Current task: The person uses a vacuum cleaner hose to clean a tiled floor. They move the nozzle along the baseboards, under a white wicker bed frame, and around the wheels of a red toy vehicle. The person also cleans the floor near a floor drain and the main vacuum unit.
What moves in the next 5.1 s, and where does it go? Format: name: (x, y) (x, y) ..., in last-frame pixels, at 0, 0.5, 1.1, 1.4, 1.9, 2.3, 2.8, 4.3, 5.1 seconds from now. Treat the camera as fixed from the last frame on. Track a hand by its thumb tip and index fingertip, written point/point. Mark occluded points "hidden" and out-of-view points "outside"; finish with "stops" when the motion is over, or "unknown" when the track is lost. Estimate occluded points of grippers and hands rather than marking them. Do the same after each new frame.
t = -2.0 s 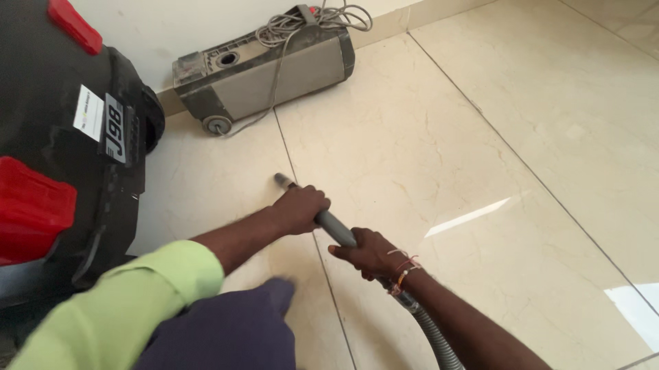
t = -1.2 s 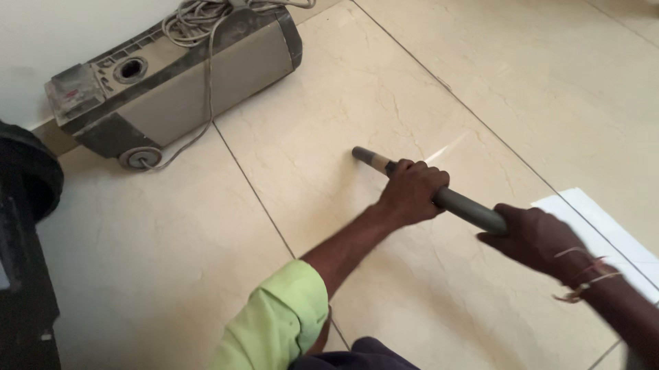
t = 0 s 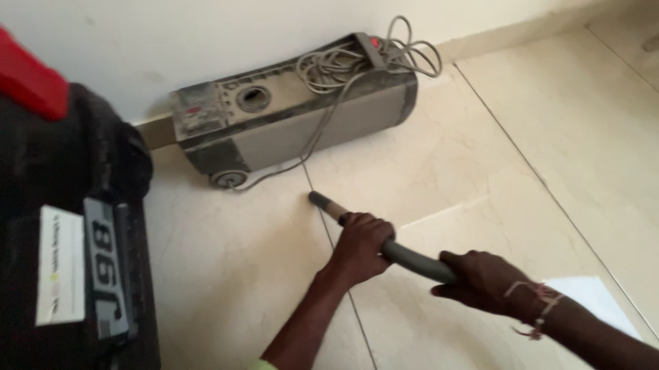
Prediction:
gray vacuum hose with curved wand: (410, 259) (371, 250) (388, 240) (409, 231) (377, 253) (383, 254) (460, 230) (525, 217) (495, 223)
left hand: (389, 252)/(389, 243) (352, 247)/(357, 237) (367, 230)/(373, 218) (386, 221)/(394, 211) (351, 247)/(359, 234) (358, 246)/(367, 235) (434, 227)/(445, 197) (514, 223)/(492, 204) (522, 231)/(523, 245)
right hand: (435, 293)/(443, 269) (404, 275)/(411, 255) (413, 261)/(419, 245) (432, 252)/(439, 239) (403, 275)/(406, 256) (412, 274)/(416, 257) (466, 259)/(479, 255) (508, 244)/(517, 254) (492, 264)/(497, 271)

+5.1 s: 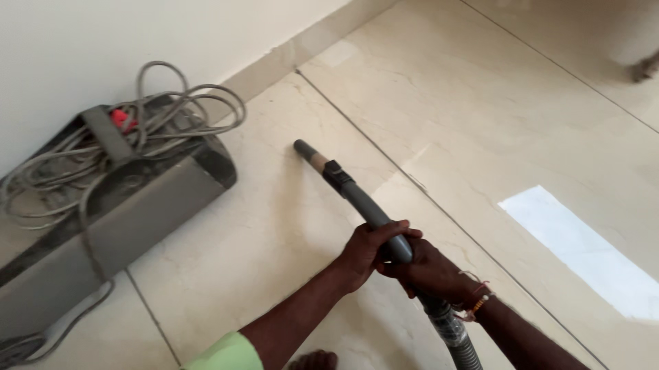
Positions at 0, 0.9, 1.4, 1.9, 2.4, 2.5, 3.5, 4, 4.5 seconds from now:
gray vacuum hose with curved wand: (377, 218) (347, 160) (375, 173) (442, 209) (409, 222) (420, 219) (428, 214) (449, 201) (388, 216)
left hand: (401, 222)/(412, 234) (343, 180)/(350, 178) (374, 196)/(380, 202) (427, 234)/(429, 243) (405, 242)/(414, 257) (417, 242)/(424, 255) (451, 249)/(437, 241) (466, 236)/(450, 225) (429, 220)/(416, 197)
right hand: (379, 266)/(389, 270) (343, 185)/(342, 192) (371, 206)/(368, 206) (418, 242)/(413, 243) (397, 258)/(402, 258) (412, 256)/(414, 254) (419, 251)/(429, 257) (438, 229)/(444, 230) (380, 235)/(389, 231)

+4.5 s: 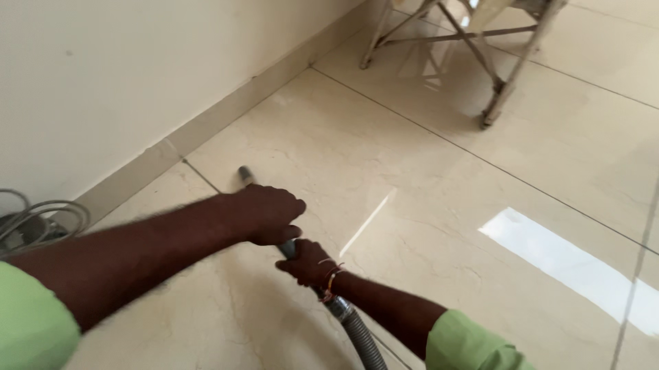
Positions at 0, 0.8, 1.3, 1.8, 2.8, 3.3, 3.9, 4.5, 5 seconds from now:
gray vacuum hose with curved wand: (287, 249) (377, 226) (360, 196) (384, 151) (528, 260) (484, 259) (440, 314) (597, 308) (561, 302)
left hand: (294, 242)/(287, 224) (364, 220)/(370, 209) (350, 196)/(353, 180) (380, 167)/(373, 138) (521, 261)/(513, 262) (459, 244)/(472, 213) (428, 292)/(448, 270) (447, 298)/(459, 259) (530, 319)/(543, 281)
right hand: (278, 268)/(292, 263) (366, 244)/(378, 248) (357, 213)/(371, 212) (383, 171)/(386, 178) (489, 285)/(493, 295) (477, 295)/(489, 302) (457, 369)/(480, 361) (560, 330)/(577, 357) (533, 325)/(544, 343)

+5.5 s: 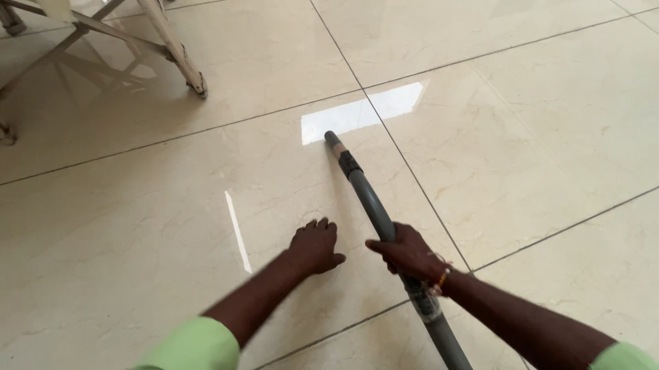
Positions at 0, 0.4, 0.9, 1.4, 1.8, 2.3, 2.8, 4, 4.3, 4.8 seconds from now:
gray vacuum hose with curved wand: (376, 213) (398, 241) (386, 256) (419, 282) (460, 247) (420, 303) (443, 336) (478, 337) (469, 360) (471, 318)
left hand: (342, 262)/(328, 229) (337, 276)/(315, 228) (344, 279)/(320, 234) (358, 278)/(333, 232) (359, 282)/(333, 236) (330, 273)/(312, 225) (357, 304)/(343, 248) outside/(305, 319) (384, 360)/(345, 305) outside/(318, 323)
right hand: (365, 245)/(380, 248) (396, 278)/(409, 280) (393, 290)/(403, 285) (424, 321)/(435, 318) (453, 285)/(468, 292) (418, 347)/(436, 355) outside outside outside (476, 361)/(489, 362)

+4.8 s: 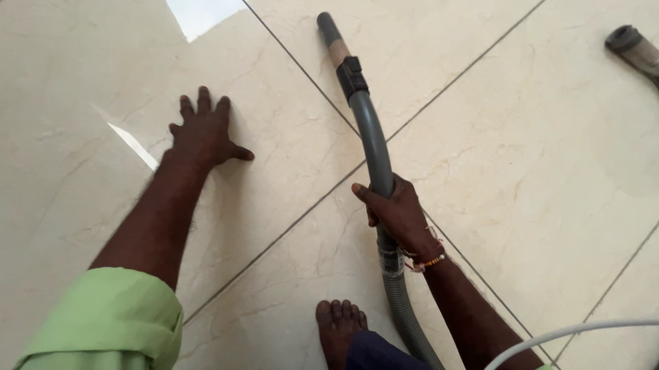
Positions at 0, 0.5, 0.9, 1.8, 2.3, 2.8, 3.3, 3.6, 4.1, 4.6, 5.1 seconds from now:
gray vacuum hose with curved wand: (376, 151) (308, 170) (381, 134) (351, 132) (347, 114) (331, 80) (322, 91) (357, 106) (352, 94) (315, 43) (264, 13)
left hand: (252, 163)/(226, 99) (246, 167)/(213, 107) (249, 157)/(219, 96) (271, 113)/(255, 91) (348, 130)/(328, 137) (322, 84)/(359, 126) (333, 85)/(341, 124) (365, 128)/(375, 143) (330, 166)/(358, 169) (309, 184)/(325, 176) (292, 161)/(304, 151)
right hand: (353, 189)/(368, 199) (313, 213)/(326, 206) (357, 181)/(372, 188) (321, 177)/(341, 190) (331, 157)/(347, 169) (314, 134)/(326, 144) (305, 191)/(320, 199) (335, 210)/(352, 222) (332, 173)/(356, 166) (280, 77)/(294, 78) (229, 55)/(249, 56)

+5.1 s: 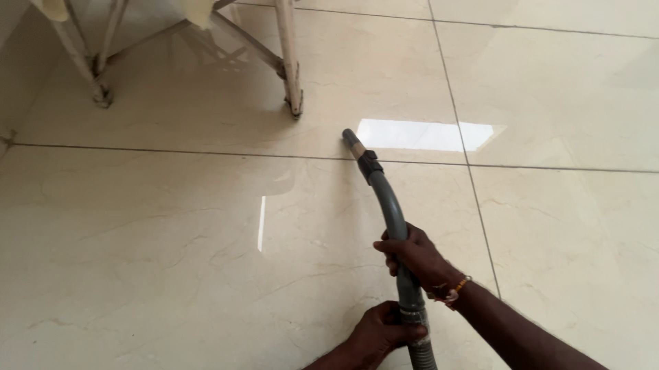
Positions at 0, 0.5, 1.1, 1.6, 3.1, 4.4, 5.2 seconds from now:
gray vacuum hose with curved wand: (392, 211) (399, 213) (403, 215) (429, 209) (439, 211) (462, 232) (539, 263)
left hand: (420, 326)/(415, 313) (422, 322)/(421, 319) (431, 332)/(416, 318) (443, 328)/(425, 315) (452, 317)/(440, 312) (471, 340)/(452, 336) (499, 334)/(504, 359)
right hand: (376, 242)/(384, 240) (386, 244)/(389, 240) (387, 247)/(394, 245) (408, 238)/(414, 238) (420, 237)/(425, 239) (439, 252)/(446, 257) (511, 264)/(509, 271)

